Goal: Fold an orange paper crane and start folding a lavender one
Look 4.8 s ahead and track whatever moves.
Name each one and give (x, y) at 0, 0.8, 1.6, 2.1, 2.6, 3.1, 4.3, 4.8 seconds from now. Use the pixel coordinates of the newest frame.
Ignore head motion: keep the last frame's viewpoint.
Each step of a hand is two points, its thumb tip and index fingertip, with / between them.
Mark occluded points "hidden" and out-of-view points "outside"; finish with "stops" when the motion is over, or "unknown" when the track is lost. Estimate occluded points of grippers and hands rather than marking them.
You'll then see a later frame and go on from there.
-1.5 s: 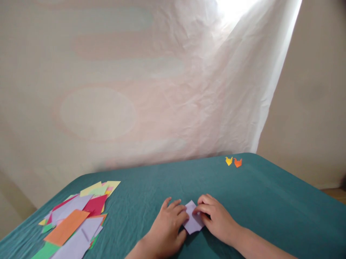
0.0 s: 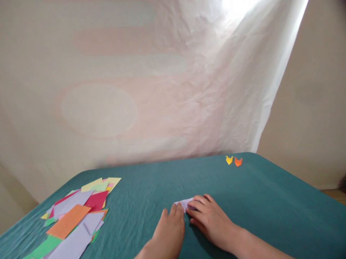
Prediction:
small folded lavender paper: (185, 205) (186, 205) (193, 223) (192, 211) (187, 205) (184, 204) (189, 201) (189, 198)
left hand: (179, 227)/(186, 213) (171, 214)/(174, 211) (178, 220)/(190, 216) (181, 220)/(191, 217) (180, 213)/(183, 214) (178, 209)/(180, 200) (179, 208)/(182, 206) (182, 203)/(183, 208)
right hand: (192, 221)/(186, 215) (200, 204)/(196, 203) (201, 207)/(189, 207) (203, 206)/(198, 209) (197, 210)/(196, 211) (190, 228)/(183, 214) (198, 206)/(200, 208) (198, 200)/(200, 206)

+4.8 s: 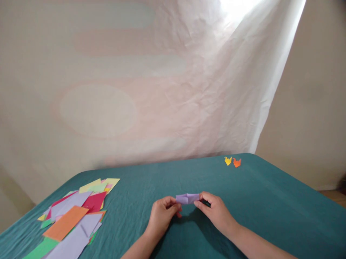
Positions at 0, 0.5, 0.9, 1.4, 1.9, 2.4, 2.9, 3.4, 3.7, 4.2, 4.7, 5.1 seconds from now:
small folded lavender paper: (188, 199) (187, 199) (187, 200) (188, 200) (191, 207) (189, 200) stops
left hand: (180, 204)/(181, 208) (181, 205)/(183, 209) (185, 204)/(185, 208) (186, 207)/(185, 211) (186, 209)/(186, 213) (185, 203)/(183, 209) (187, 206)/(186, 208) (186, 204)/(185, 207) (187, 205)/(187, 208) stops
right hand: (197, 201)/(198, 206) (196, 202)/(199, 208) (194, 202)/(197, 209) (195, 204)/(194, 190) (195, 217)/(194, 216) (193, 208)/(192, 193) (192, 204)/(191, 205) (193, 203)/(193, 206) (193, 205)/(192, 207) (193, 205)/(192, 209) stops

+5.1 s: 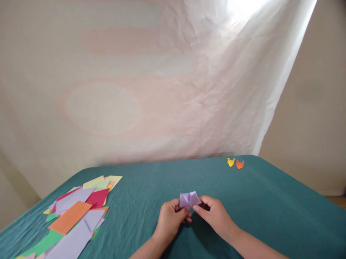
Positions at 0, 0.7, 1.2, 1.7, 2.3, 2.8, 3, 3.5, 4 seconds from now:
small folded lavender paper: (190, 200) (188, 206) (188, 206) (190, 209) (192, 212) (191, 210) (191, 211) (190, 211) (191, 207)
left hand: (189, 207)/(190, 210) (190, 216)/(193, 216) (189, 212)/(193, 214) (190, 211)/(195, 214) (192, 206)/(197, 215) (194, 210)/(193, 214) (193, 211)/(193, 216) (193, 212)/(191, 215) (192, 210)/(189, 213)

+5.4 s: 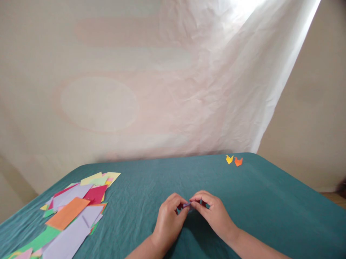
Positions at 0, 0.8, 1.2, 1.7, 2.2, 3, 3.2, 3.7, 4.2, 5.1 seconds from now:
small folded lavender paper: (188, 205) (189, 209) (190, 211) (189, 206) (191, 209) (191, 211) (191, 212) (192, 214) (193, 215) (191, 207)
left hand: (187, 206)/(189, 210) (191, 210)/(191, 218) (191, 211)/(192, 221) (188, 204)/(189, 210) (188, 206)/(190, 213) (189, 206)/(191, 213) (189, 207)/(191, 214) (189, 209)/(192, 216) (191, 209)/(193, 216) (187, 201)/(191, 205)
right hand: (193, 202)/(191, 205) (191, 205)/(190, 207) (192, 205)/(194, 211) (194, 199)/(194, 205) (193, 204)/(188, 202) (194, 205)/(192, 207) (193, 205)/(192, 207) (191, 208)/(193, 209) (193, 206)/(193, 209) (193, 201)/(191, 205)

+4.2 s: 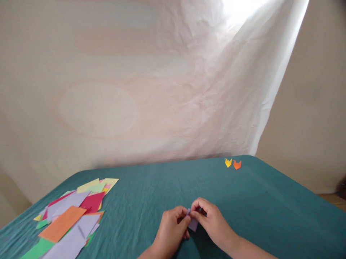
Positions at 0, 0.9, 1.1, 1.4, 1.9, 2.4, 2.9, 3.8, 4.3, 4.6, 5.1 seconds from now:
small folded lavender paper: (192, 222) (190, 213) (190, 211) (191, 212) (192, 213) (191, 214) (194, 215) (191, 211) (188, 207) (187, 216) (187, 212)
left hand: (190, 216)/(193, 223) (186, 208)/(190, 211) (186, 207)/(186, 208) (186, 210)/(187, 213) (186, 211)/(187, 218) (186, 212)/(184, 215) (188, 215)/(190, 211) (186, 211)/(187, 216) (187, 213)/(185, 216) (187, 215)/(189, 218) (188, 211)/(185, 216)

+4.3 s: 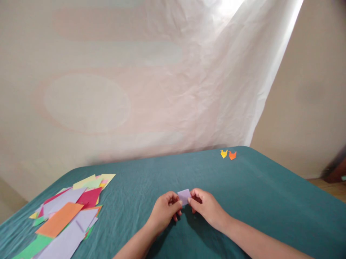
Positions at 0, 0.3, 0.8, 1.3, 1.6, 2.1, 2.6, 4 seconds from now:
small folded lavender paper: (184, 196) (183, 205) (183, 201) (189, 210) (190, 210) (184, 205) (183, 209) (179, 212)
left hand: (183, 202)/(181, 205) (183, 204)/(185, 207) (184, 200)/(181, 205) (187, 207)/(186, 212) (190, 207)/(187, 213) (180, 201)/(179, 208) (179, 231)/(186, 209) (172, 235)/(185, 218)
right hand: (189, 199)/(189, 204) (188, 204)/(188, 208) (189, 198)/(189, 204) (187, 201)/(187, 206) (189, 198)/(189, 206) (189, 202)/(193, 207) (186, 214)/(178, 203) (185, 230)/(176, 205)

